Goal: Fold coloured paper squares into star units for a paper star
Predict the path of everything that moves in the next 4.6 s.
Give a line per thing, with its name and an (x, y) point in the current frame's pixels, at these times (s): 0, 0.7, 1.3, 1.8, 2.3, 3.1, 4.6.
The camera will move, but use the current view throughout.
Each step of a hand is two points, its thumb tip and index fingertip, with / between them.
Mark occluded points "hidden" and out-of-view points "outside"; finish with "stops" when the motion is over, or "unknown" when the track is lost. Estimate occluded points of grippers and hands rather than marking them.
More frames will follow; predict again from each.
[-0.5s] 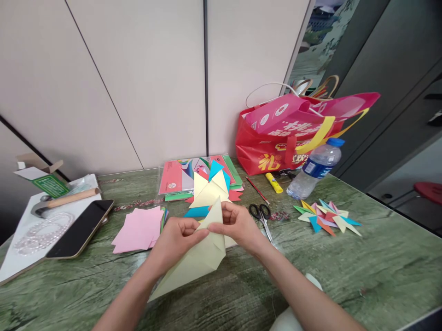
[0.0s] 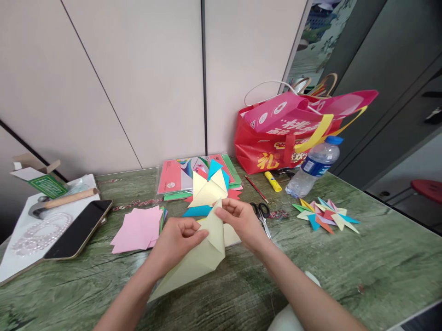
pale yellow folded paper: (199, 254) (199, 253) (199, 254) (200, 258) (201, 257) (202, 256) (199, 242)
right hand: (215, 212)/(213, 209) (221, 204)/(217, 204) (225, 203)/(221, 203) (224, 201)/(223, 205) (218, 211)/(223, 209) (217, 213)/(221, 209) (210, 226)/(210, 213)

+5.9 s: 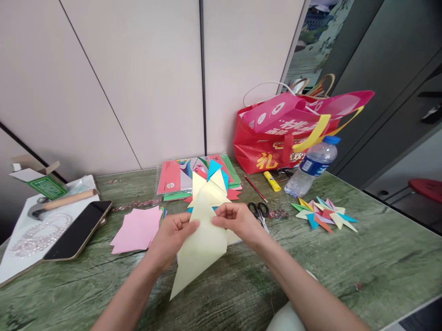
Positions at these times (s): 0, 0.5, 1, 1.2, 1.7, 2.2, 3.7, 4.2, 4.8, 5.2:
pale yellow folded paper: (200, 243) (203, 244) (205, 246) (207, 254) (206, 260) (208, 262) (197, 249) (209, 210) (202, 188) (202, 188)
left hand: (206, 224)/(203, 230) (209, 227)/(201, 237) (213, 231)/(210, 239) (215, 230)/(214, 239) (217, 233)/(213, 246) (221, 237)/(216, 248) (187, 216)/(182, 220) (167, 204)/(168, 204) (186, 257)/(194, 234) (186, 237)/(193, 228)
right hand: (211, 222)/(216, 220) (213, 219)/(218, 219) (214, 218)/(215, 214) (214, 216)/(220, 215) (217, 211)/(221, 212) (220, 204)/(221, 209) (212, 232)/(215, 229) (225, 202)/(224, 197) (209, 246)/(205, 233) (210, 260)/(200, 238)

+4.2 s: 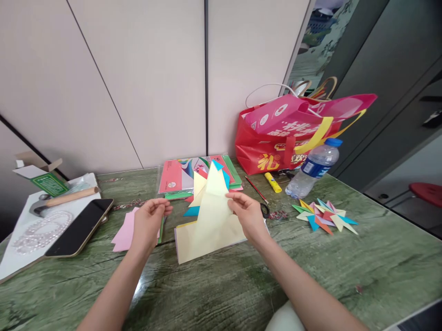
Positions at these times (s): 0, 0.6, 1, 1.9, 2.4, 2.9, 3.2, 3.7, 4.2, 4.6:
pale yellow folded paper: (211, 210) (205, 187) stops
pale yellow paper sheet: (211, 238) (211, 238) (211, 238) (209, 223) (208, 214) (211, 230) (217, 242) (216, 246) (221, 244) (222, 243)
left hand: (169, 203)/(170, 203) (187, 255)/(195, 233) (187, 236)/(194, 227) (176, 208)/(178, 202) (198, 215)/(183, 200) (202, 217)/(197, 202) (211, 223)/(206, 210) (210, 221)/(205, 215) (201, 218)/(196, 209) (201, 220)/(198, 215)
right hand: (227, 201)/(226, 197) (210, 246)/(206, 232) (210, 259)/(201, 237) unknown

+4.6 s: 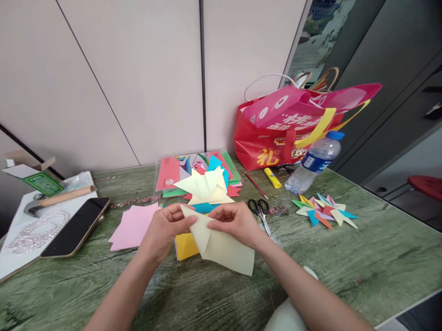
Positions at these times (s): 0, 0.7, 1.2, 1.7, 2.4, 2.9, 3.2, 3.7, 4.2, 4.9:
left hand: (199, 218)/(195, 212) (196, 211)/(196, 211) (192, 211)/(192, 210) (190, 210)/(192, 209) (190, 210)/(188, 212) (188, 210)/(188, 211) (188, 210)/(185, 215) (193, 211)/(196, 207) (204, 219)/(204, 223) (211, 219)/(212, 230)
right hand: (207, 226)/(209, 221) (209, 225)/(211, 220) (210, 226)/(211, 221) (211, 226)/(212, 220) (212, 226)/(211, 221) (212, 227)/(212, 221) (212, 228)/(211, 221) (212, 225)/(212, 219) (212, 224)/(213, 218) (217, 212)/(218, 207)

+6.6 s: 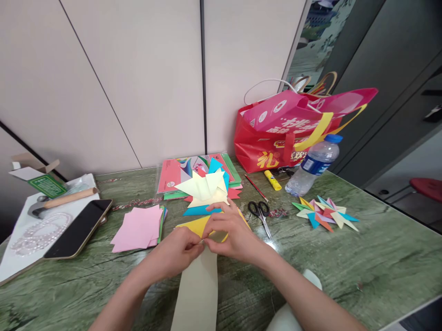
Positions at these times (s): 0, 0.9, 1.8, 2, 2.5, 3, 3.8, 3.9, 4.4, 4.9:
pale yellow paper sheet: (198, 278) (189, 242) (189, 214) (189, 211) (187, 202) (196, 222) (203, 256) (204, 254) (207, 251) (206, 250)
left hand: (208, 244)/(188, 251) (183, 219)/(180, 234) (175, 200)/(178, 202) (175, 198)/(178, 200) (182, 204)/(179, 193) (171, 209)/(178, 200) (217, 232)/(212, 242) (215, 231)/(212, 240) (219, 232)/(220, 234) (218, 230)/(219, 236)
right hand: (207, 239)/(206, 242) (224, 213)/(221, 213) (214, 231)/(211, 227) (215, 231)/(211, 227) (218, 214)/(222, 212) (225, 203)/(227, 191) (211, 223)/(213, 199) (210, 225)/(213, 200) (212, 220)/(216, 199) (212, 220)/(216, 200)

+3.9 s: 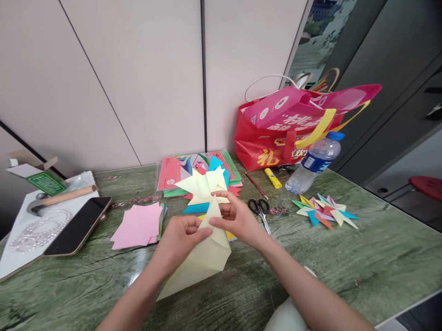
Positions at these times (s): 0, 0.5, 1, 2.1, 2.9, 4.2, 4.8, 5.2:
left hand: (216, 229)/(212, 238) (219, 230)/(221, 232) (218, 228)/(219, 234) (218, 228)/(221, 232) (221, 230)/(218, 241) stops
right hand: (210, 223)/(213, 198) (213, 218)/(216, 198) (212, 218)/(216, 198) (221, 201)/(218, 201) (222, 205)/(223, 202) (226, 200)/(223, 199) stops

